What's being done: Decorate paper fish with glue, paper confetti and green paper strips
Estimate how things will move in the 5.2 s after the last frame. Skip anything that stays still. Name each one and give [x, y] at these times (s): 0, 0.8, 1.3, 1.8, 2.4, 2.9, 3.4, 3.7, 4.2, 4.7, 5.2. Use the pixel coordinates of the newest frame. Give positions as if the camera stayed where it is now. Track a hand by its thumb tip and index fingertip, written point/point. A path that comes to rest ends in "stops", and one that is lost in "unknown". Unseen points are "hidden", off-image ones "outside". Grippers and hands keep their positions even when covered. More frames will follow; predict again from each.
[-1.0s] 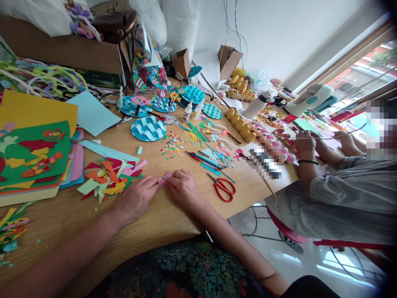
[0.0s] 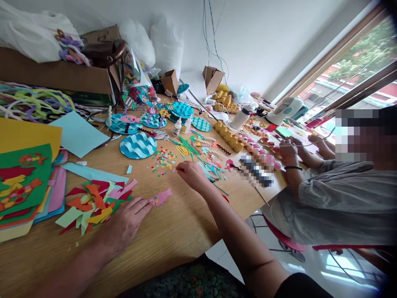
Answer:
small green confetti piece: hidden hidden hidden [151, 191] [152, 197] [155, 201] stops
left hand: [138, 212]/[154, 205] [139, 210]/[153, 206] [139, 208]/[151, 205] [151, 196]/[153, 196] [153, 198]/[152, 202] [155, 203]/[155, 207] [154, 205]/[156, 207] [154, 206]/[155, 210] [154, 204]/[156, 207] [154, 204]/[156, 207] [145, 209]/[157, 206]
right hand: [179, 171]/[176, 171] [161, 174]/[158, 175] [163, 173]/[161, 175] [151, 192]/[156, 192] [157, 197]/[157, 199] [158, 203]/[158, 204] [161, 204]/[158, 206] stops

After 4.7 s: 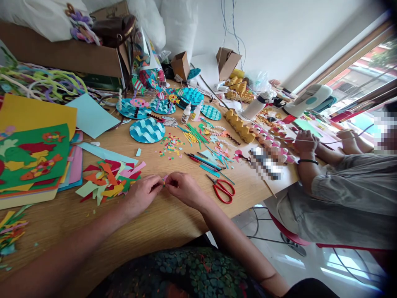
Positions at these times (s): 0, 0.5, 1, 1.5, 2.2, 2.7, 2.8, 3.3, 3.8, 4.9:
left hand: [161, 185]/[163, 187] [153, 189]/[164, 187] [151, 190]/[163, 185] stops

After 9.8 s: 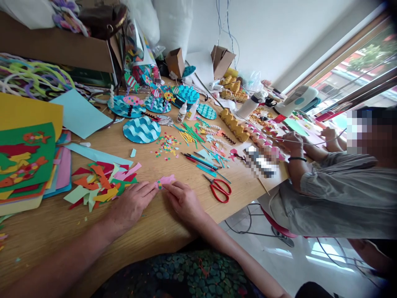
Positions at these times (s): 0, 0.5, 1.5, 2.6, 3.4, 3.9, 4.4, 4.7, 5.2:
left hand: [145, 195]/[159, 189] [142, 194]/[160, 190] [140, 189]/[156, 188] [142, 189]/[156, 189] [141, 190]/[156, 188] [141, 190]/[156, 189] [149, 189]/[155, 189] [150, 192]/[152, 195] [150, 192]/[153, 194]
right hand: [169, 192]/[161, 187] [188, 164]/[183, 165] [179, 156]/[178, 155] [178, 153]/[176, 155] [178, 154]/[176, 155] [182, 153]/[178, 154] [169, 149]/[166, 148] [169, 148]/[166, 147] [173, 147]/[171, 148]

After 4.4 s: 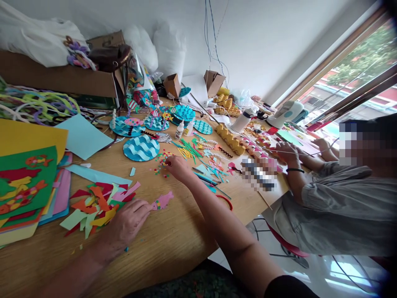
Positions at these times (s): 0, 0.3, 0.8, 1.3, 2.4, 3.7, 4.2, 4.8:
left hand: [148, 210]/[154, 210] [149, 213]/[151, 217] [149, 213]/[153, 216] [149, 214]/[152, 216] [159, 183]/[161, 181] [156, 177]/[155, 178] [153, 175]/[150, 174] [158, 180]/[157, 183]
right hand: [168, 166]/[165, 165] [168, 165]/[165, 164] [172, 164]/[170, 165] [165, 165]/[161, 167] [161, 178]/[162, 180] [162, 175]/[165, 173] [161, 174]/[160, 172] [158, 181]/[154, 184]

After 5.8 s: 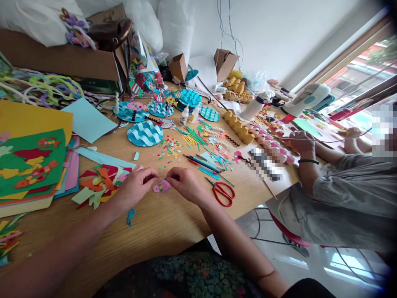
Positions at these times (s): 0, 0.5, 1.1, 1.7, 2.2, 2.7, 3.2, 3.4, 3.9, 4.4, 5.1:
small teal confetti piece: [165, 179] [164, 189] stops
left hand: [159, 180]/[161, 181] [154, 192]/[162, 194] [151, 191]/[161, 190] [149, 191]/[161, 190] stops
right hand: [168, 180]/[166, 183] [167, 188]/[165, 191] [167, 189]/[164, 191] [167, 188]/[165, 191] [167, 188]/[165, 190] [167, 188]/[165, 190] [166, 186]/[166, 190] [166, 187]/[166, 190] [167, 188]/[164, 189] stops

